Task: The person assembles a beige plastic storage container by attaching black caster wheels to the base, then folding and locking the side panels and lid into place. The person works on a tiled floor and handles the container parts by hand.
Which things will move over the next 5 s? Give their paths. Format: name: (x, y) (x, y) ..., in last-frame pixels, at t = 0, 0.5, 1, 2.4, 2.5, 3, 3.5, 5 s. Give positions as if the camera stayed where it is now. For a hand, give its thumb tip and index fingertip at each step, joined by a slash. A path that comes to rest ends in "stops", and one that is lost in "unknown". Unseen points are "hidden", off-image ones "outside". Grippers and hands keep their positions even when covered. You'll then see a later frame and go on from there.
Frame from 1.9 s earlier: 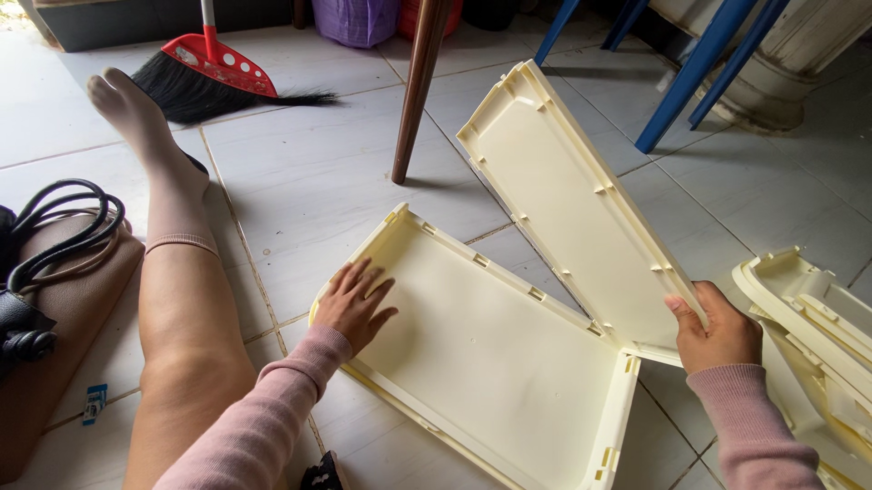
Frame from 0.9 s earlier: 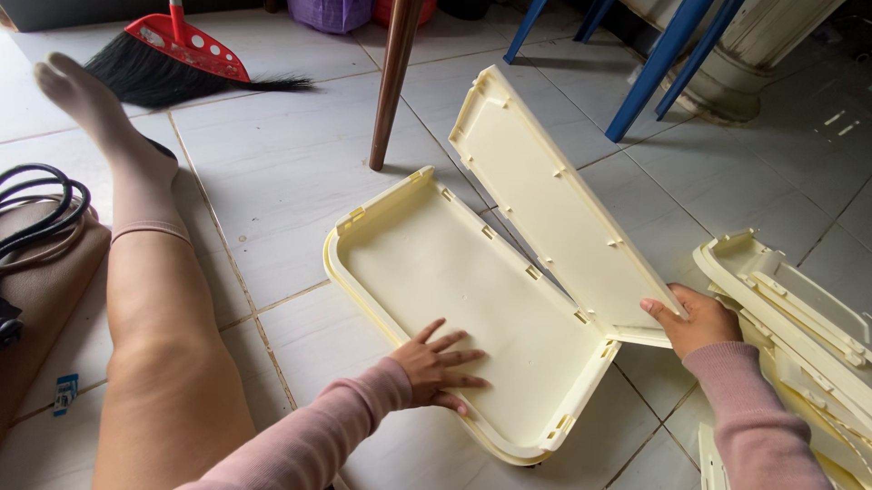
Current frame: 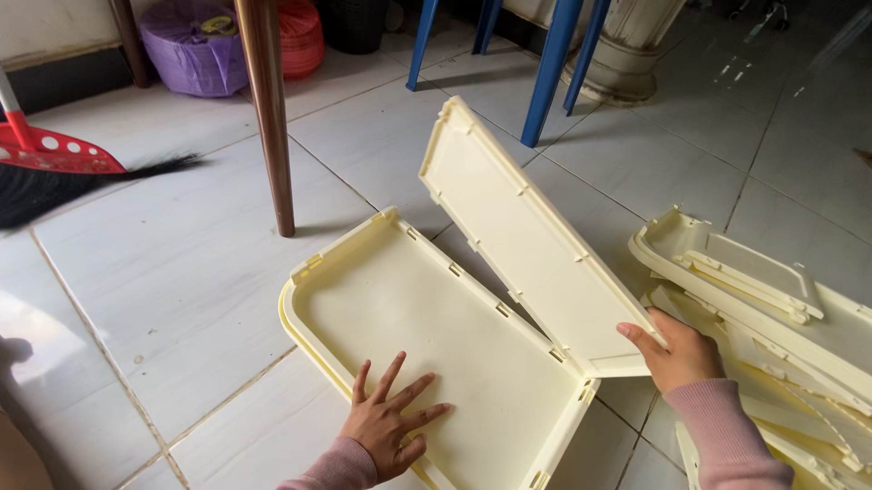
beige wheeled container base: (433, 357) (434, 343) (434, 351) (419, 349) (416, 343) (368, 347) (366, 321) (351, 350)
long beige side panel: (527, 245) (538, 234) (533, 247) (441, 325) (438, 320) (393, 334) (382, 318) (372, 329)
left hand: (412, 441)/(441, 412) (418, 423)/(446, 388) (424, 351)/(421, 337) (429, 330)/(403, 333) (414, 324)/(387, 327) (341, 361)/(312, 342) (341, 312)/(311, 296) (340, 336)/(298, 332)
right hand: (620, 326)/(648, 312) (624, 336)/(635, 326) (619, 337)/(629, 325) (518, 456)/(509, 382) (502, 475)/(502, 391) (487, 417)/(488, 421) (473, 414)/(465, 419) (437, 419)/(426, 421)

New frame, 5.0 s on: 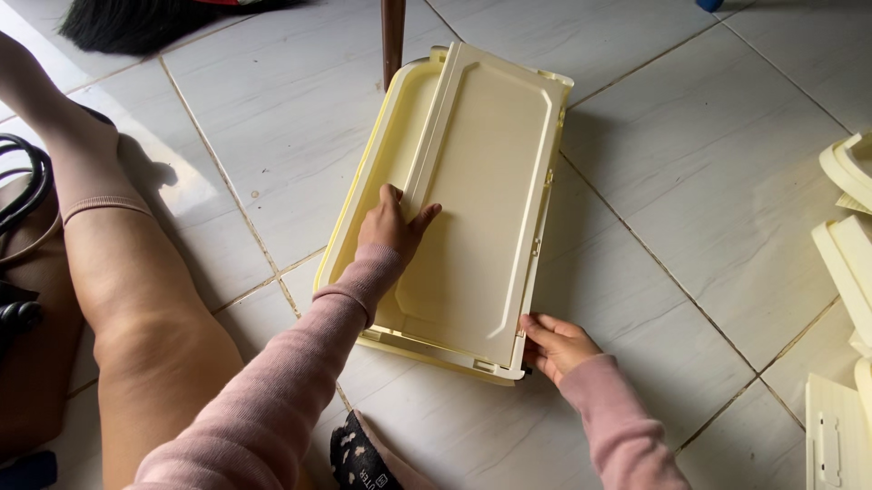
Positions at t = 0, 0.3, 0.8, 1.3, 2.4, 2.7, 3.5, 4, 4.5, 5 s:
beige wheeled container base: (450, 225) (450, 223) (442, 232) (443, 231) (467, 252) (463, 259) (451, 293) (454, 283) (458, 275) (456, 277)
long beige side panel: (474, 207) (475, 216) (473, 200) (474, 208) (484, 252) (478, 254) (473, 290) (482, 276) stops
left hand: (439, 208)/(397, 197) (438, 211)/(399, 205) (429, 213)/(392, 208) (430, 214)/(393, 211) (434, 260)/(405, 225) (434, 262)/(405, 226) (455, 194)/(448, 213) (477, 181)/(450, 203) stops
right hand: (529, 313)/(515, 312) (535, 321)/(523, 330) (548, 250)/(540, 250) (541, 250)/(533, 257) (539, 287)/(535, 300) (535, 303)/(527, 309) (523, 357)/(513, 356) (583, 257)/(578, 257) (571, 257)/(567, 268) (564, 256)/(564, 265)

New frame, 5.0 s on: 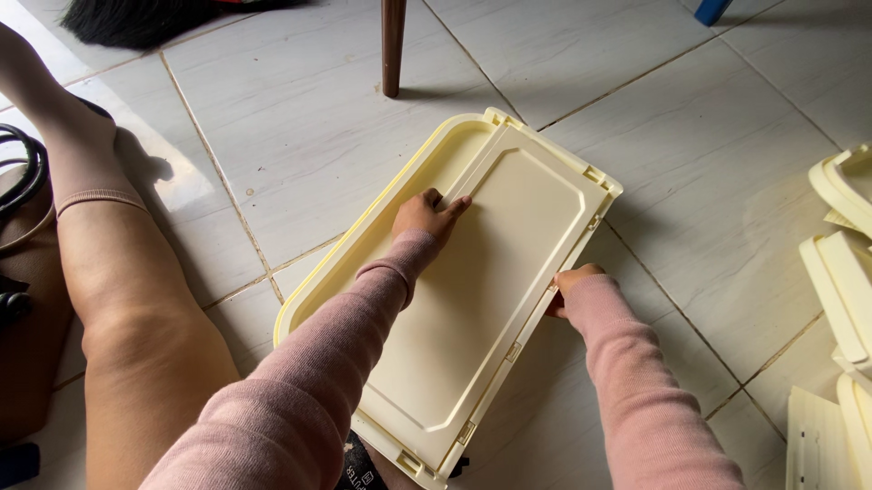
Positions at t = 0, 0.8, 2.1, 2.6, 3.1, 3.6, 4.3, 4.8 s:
beige wheeled container base: (447, 289) (437, 303) (484, 299) (479, 302) (468, 292) (501, 287) (537, 271) (540, 268)
long beige side panel: (474, 286) (467, 308) (514, 312) (504, 314) (491, 302) (527, 292) (556, 281) (588, 299)
left hand: (468, 198)/(441, 217) (469, 204)/(443, 207) (540, 210)/(508, 217) (530, 213)/(502, 215) (450, 237)/(439, 225) (428, 315)/(433, 295) (452, 266)/(459, 262) (453, 263)/(469, 270)
right hand: (554, 271)/(554, 279) (550, 299)/(547, 302) (653, 281)/(650, 283) (644, 282)/(639, 288) (552, 322)/(589, 313) (523, 301)/(583, 278) (449, 352)/(516, 286) (486, 359)/(547, 311)

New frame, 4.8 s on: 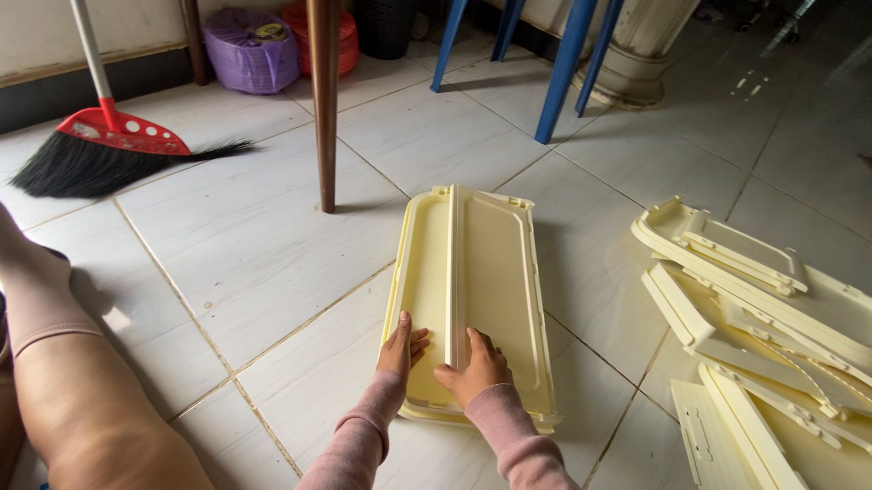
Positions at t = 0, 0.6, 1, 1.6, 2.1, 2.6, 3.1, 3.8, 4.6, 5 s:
long beige side panel: (493, 299) (533, 286) (567, 288) (566, 286) (568, 282) (510, 282) (490, 303) (473, 253) stops
right hand: (440, 369)/(475, 327) (545, 351)/(540, 339) (614, 352)/(604, 357) (617, 354)/(614, 348) (612, 343)/(619, 339) (476, 348)/(500, 334) (420, 370)/(451, 339) (658, 327)/(660, 320) (784, 302)/(793, 285) (792, 303)/(800, 290)

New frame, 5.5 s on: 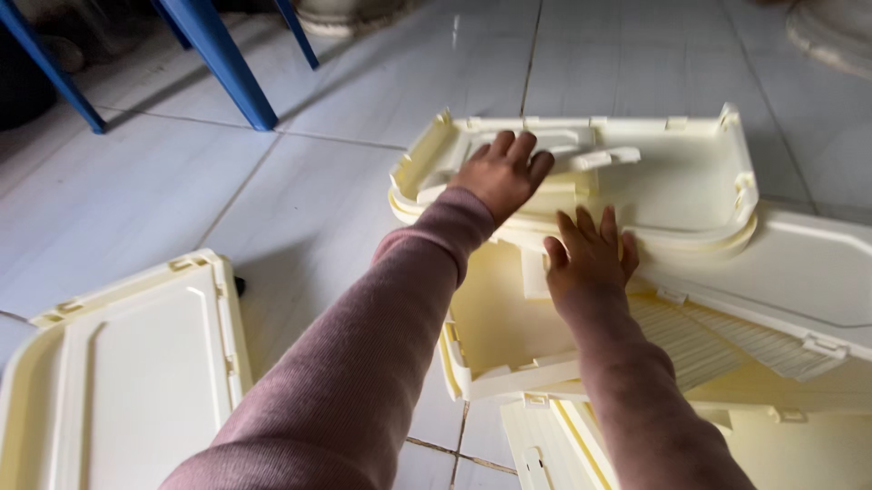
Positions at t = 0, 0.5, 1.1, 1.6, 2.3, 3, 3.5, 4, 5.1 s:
small beige end panel with tabs: (529, 157) (459, 204) (171, 387) (199, 489) outside outside outside outside outside
left hand: (522, 175)/(535, 159) (365, 374)/(366, 399) outside outside outside outside outside outside outside
right hand: (553, 238)/(565, 209) (581, 308)/(549, 284) outside outside outside outside outside outside outside

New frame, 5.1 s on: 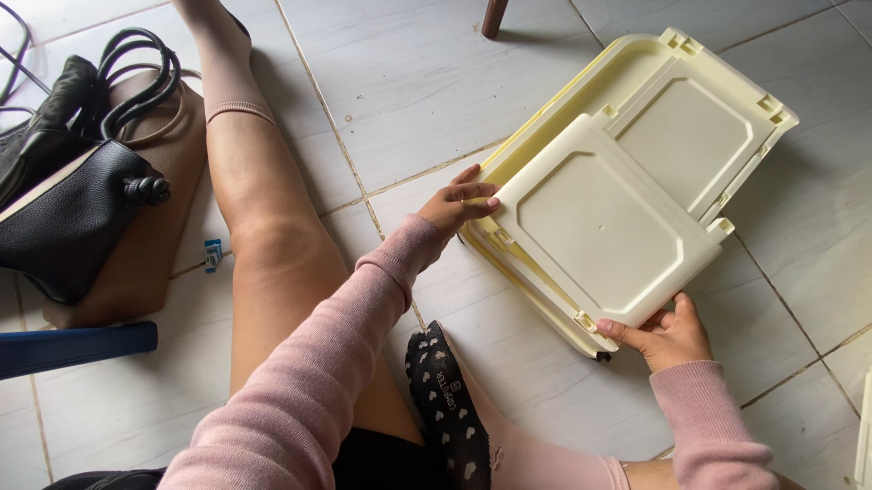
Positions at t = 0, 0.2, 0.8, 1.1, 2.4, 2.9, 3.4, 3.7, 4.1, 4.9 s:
beige wheeled container base: (624, 188) (624, 188) (628, 172) (628, 174) (657, 170) (659, 162) (658, 159) (658, 164) (646, 189) (600, 172)
small beige end panel with tabs: (602, 229) (601, 224) (603, 212) (601, 211) (646, 222) (635, 225) (630, 219) (631, 225) (629, 239) (551, 206)
left hand: (497, 202)/(497, 191) (496, 205)/(498, 193) (503, 189)/(508, 184) (508, 190)/(510, 188) (551, 223)/(542, 198) (543, 241)/(539, 204) (545, 261)/(538, 188) (545, 261)/(538, 195) (556, 219)/(538, 211) (476, 160)/(466, 147)
right hand: (603, 325)/(658, 291) (594, 322)/(669, 292) (593, 304)/(659, 281) (593, 301)/(661, 281) (562, 251)/(639, 190) (552, 248)/(628, 190) (543, 244)/(614, 175) (545, 250)/(598, 176) (683, 268)/(736, 260) (571, 331)/(586, 301)

